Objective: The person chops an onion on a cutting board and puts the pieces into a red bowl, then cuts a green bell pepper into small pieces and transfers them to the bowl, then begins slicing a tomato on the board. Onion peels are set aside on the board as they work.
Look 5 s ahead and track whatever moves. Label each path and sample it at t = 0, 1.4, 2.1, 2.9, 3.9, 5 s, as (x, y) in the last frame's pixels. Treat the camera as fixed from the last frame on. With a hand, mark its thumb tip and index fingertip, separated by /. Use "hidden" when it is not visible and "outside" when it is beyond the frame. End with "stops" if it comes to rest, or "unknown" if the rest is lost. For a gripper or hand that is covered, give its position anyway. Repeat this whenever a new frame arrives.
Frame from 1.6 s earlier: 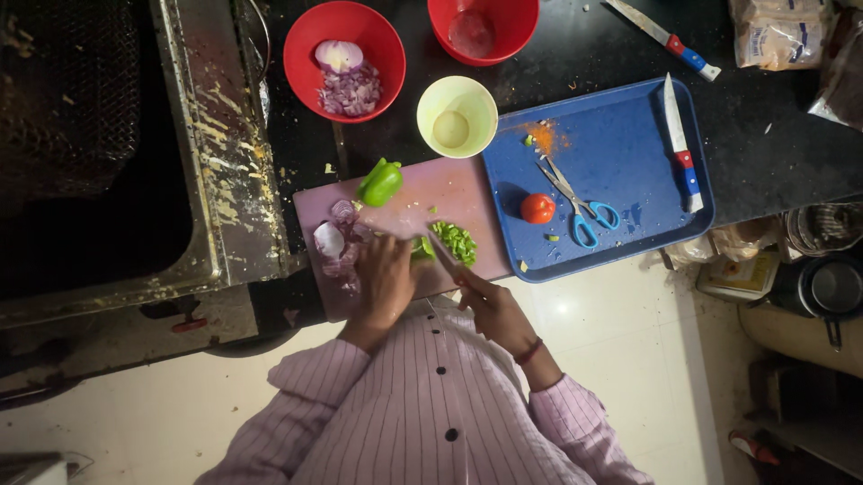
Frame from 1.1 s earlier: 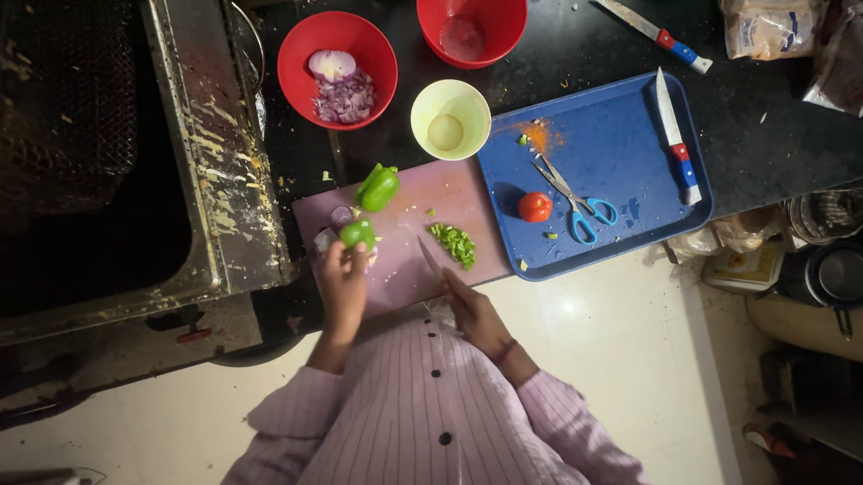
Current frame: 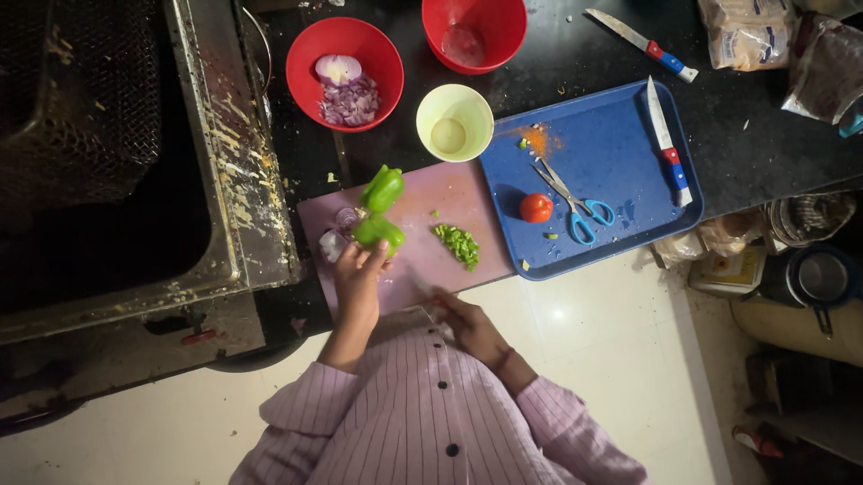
small knife with red and blue handle: (430, 292) (435, 285) (440, 251) (454, 281) (448, 279) (429, 245)
small green bell pepper piece: (379, 233) (418, 241) (427, 241) stops
left hand: (383, 243)/(381, 238) (354, 264)/(357, 265) (414, 255)/(414, 221) (427, 261)/(413, 221) (423, 255)/(412, 219) (412, 253)/(412, 220)
right hand: (444, 313)/(435, 288) (447, 301)/(435, 287) (450, 285)/(447, 248) (464, 312)/(458, 278) (456, 308)/(453, 275) (433, 270)/(431, 241)

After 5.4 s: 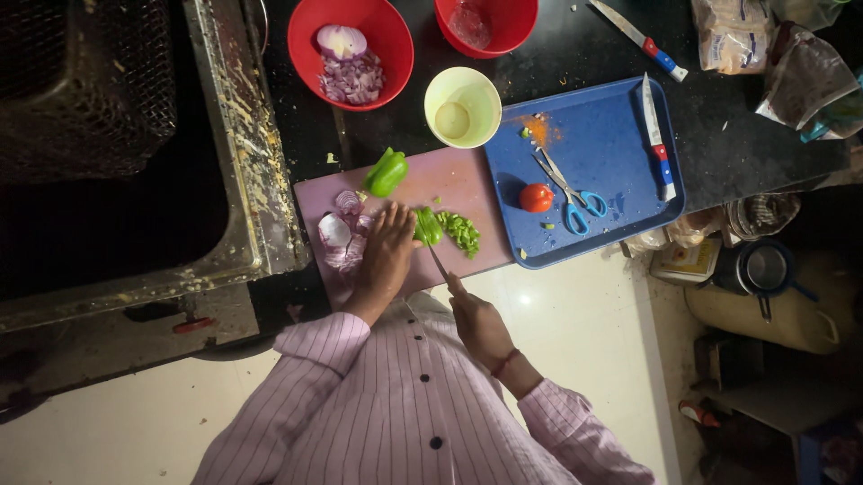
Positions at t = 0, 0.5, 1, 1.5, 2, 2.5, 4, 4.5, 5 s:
small knife with red and blue handle: (448, 275) (434, 249) (436, 256) (442, 271) (429, 245) (442, 265) (428, 244) (431, 257) (432, 259)
right hand: (452, 303)/(451, 270) (432, 265)/(430, 236) (442, 284)/(442, 252) (444, 293)/(443, 262) (429, 266)/(425, 235) (448, 295)/(447, 264) (434, 277)/(433, 243) (435, 283)/(436, 252) (442, 291)/(437, 256)

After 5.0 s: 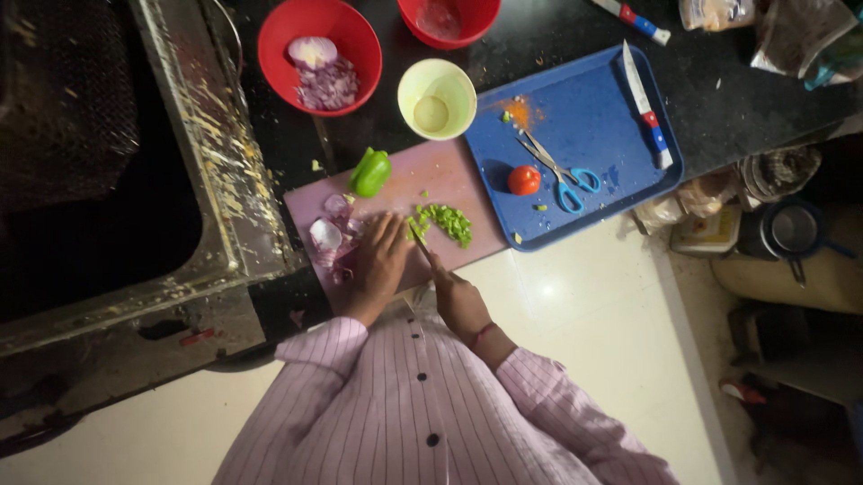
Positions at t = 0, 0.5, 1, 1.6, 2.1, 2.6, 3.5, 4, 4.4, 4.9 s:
small knife with red and blue handle: (429, 253) (421, 251) (424, 250) (420, 258) (412, 257) (416, 260) (410, 259) (416, 261) (408, 261) (429, 258)
small green bell pepper piece: (413, 228) (408, 228) (403, 230) (401, 231) (394, 231) (394, 229) (394, 230) (388, 234) hidden hidden
left hand: (411, 238)/(405, 214) (399, 243)/(401, 221) (401, 252)/(394, 224) (394, 252)/(395, 228) (386, 253)/(389, 227) (392, 249)/(391, 227) (388, 252)/(389, 233) (383, 251)/(380, 233) (381, 253)/(388, 239) (403, 241)/(407, 234)
right hand: (442, 284)/(433, 250) (428, 278)/(422, 246) (433, 280)/(432, 249) (432, 285)/(419, 245) (425, 288)/(420, 257) (428, 281)/(421, 252) (420, 284)/(412, 252) (425, 287)/(422, 258) (414, 282)/(411, 255) (438, 282)/(435, 253)

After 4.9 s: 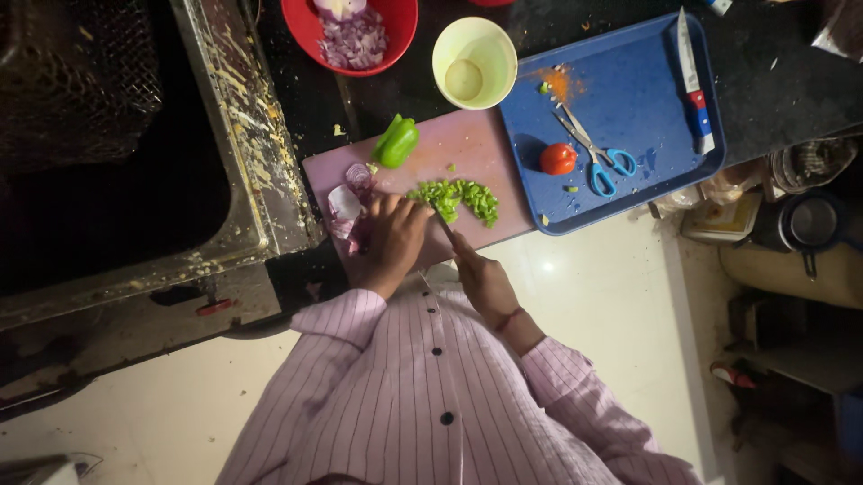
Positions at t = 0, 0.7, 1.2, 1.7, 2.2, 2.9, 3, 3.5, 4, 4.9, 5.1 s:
small knife with red and blue handle: (452, 236) (482, 205) (487, 212) (508, 195) (513, 213) (603, 150) (611, 150) (614, 156) stops
red plastic bowl: (491, 3) (491, 3) (491, 3) (491, 3) (491, 3) (491, 3) (491, 3) (491, 3) (491, 3) (491, 3) outside
left hand: (424, 217)/(429, 209) (469, 206)/(446, 167) (484, 227)/(479, 183) (494, 229)/(489, 177) (499, 187)/(491, 150) (543, 76)/(552, 61) (548, 73)/(563, 54) (469, 175)/(468, 173) (449, 198)/(443, 190) (416, 219)/(419, 234) (415, 264)/(404, 265)
right hand: (458, 261)/(458, 231) (490, 235)/(492, 204) (499, 230)/(496, 206) (529, 210)/(507, 202) (534, 230)/(514, 219) (608, 167)/(612, 157) (617, 163)/(628, 149) (582, 105)/(580, 98) (508, 116)/(501, 112) (494, 28)/outside (504, 6)/outside

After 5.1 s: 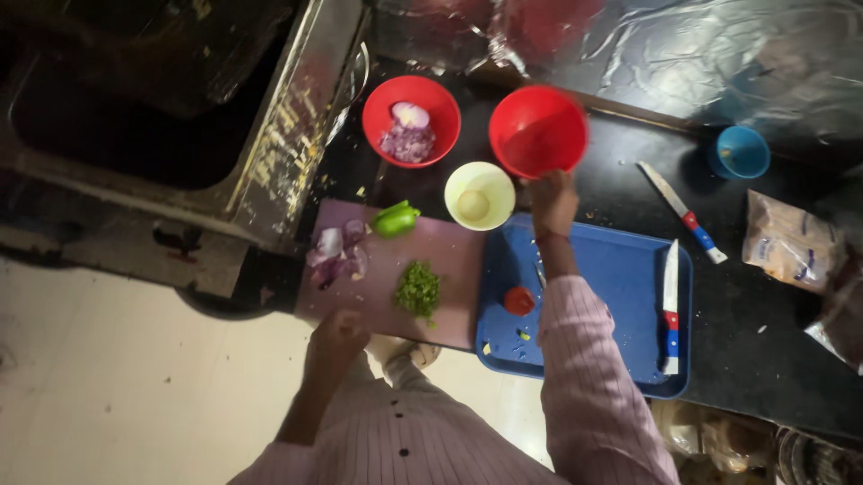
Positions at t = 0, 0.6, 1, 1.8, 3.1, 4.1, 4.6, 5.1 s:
small knife with red and blue handle: (577, 334) (577, 334) (577, 334) (577, 334) hidden (571, 338) (580, 341) (593, 357)
large green bell pepper piece: (395, 220) (395, 220) (395, 220) (395, 220) (405, 217) (559, 159) stops
pile of chopped green pepper: (418, 288) (418, 288) (406, 293) (409, 344) (547, 172) (531, 161) stops
red plastic bowl: (538, 132) (343, 384) (412, 349) (411, 354) (563, 164) (550, 147) stops
left hand: (364, 328)/(356, 325) (321, 381)/(324, 373) (397, 348)/(403, 324) (398, 353)/(398, 344) (414, 227)/(411, 184) (507, 319)/(534, 285) (522, 305)/(530, 298) (513, 265)/(517, 264)
right hand: (522, 170)/(537, 164) (413, 321)/(410, 307) (375, 293)/(370, 267) (382, 285)/(388, 237) (538, 193)/(553, 182) (570, 348)/(586, 341) (573, 363)/(588, 360) (572, 366)/(580, 367)

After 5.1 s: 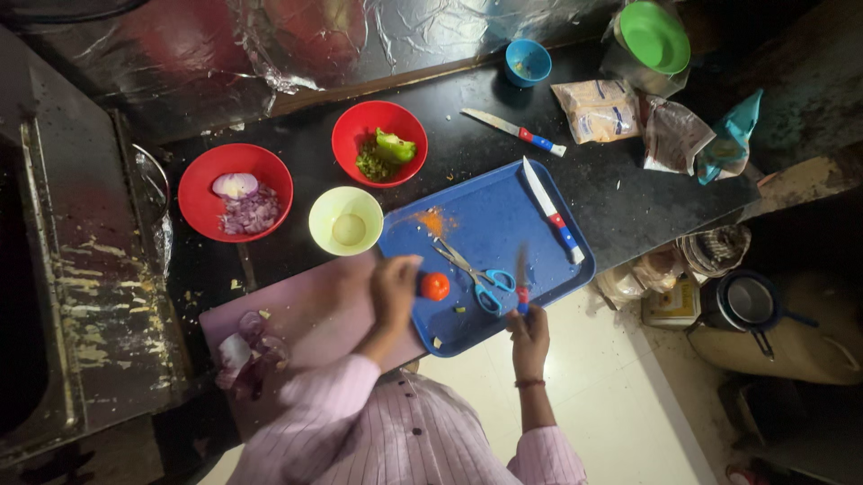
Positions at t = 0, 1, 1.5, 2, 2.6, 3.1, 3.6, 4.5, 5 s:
small knife with red and blue handle: (522, 287) (481, 294) (373, 325) (379, 326) (383, 335) (382, 334) (411, 324) (376, 327) (377, 341)
red tomato: (434, 286) (430, 288) (358, 307) (362, 307) (363, 308) (338, 314) (317, 290) stops
cut tomato half: hidden hidden hidden hidden hidden (382, 296) (387, 295) (352, 307) (352, 308)
left hand: (414, 259)/(417, 256) (436, 303)/(438, 268) (367, 325)/(345, 294) (368, 324)/(355, 295) (370, 320)/(359, 292) (349, 322)/(335, 289) (388, 310)/(382, 279) (351, 319)/(352, 296) (347, 324)/(346, 296)
right hand: (511, 306)/(518, 301) (482, 312)/(476, 310) (399, 359)/(393, 330) (406, 356)/(395, 322) (398, 354)/(384, 319) (412, 362)/(401, 335) (434, 349)/(432, 326) (405, 346)/(392, 324) (401, 361)/(387, 339)

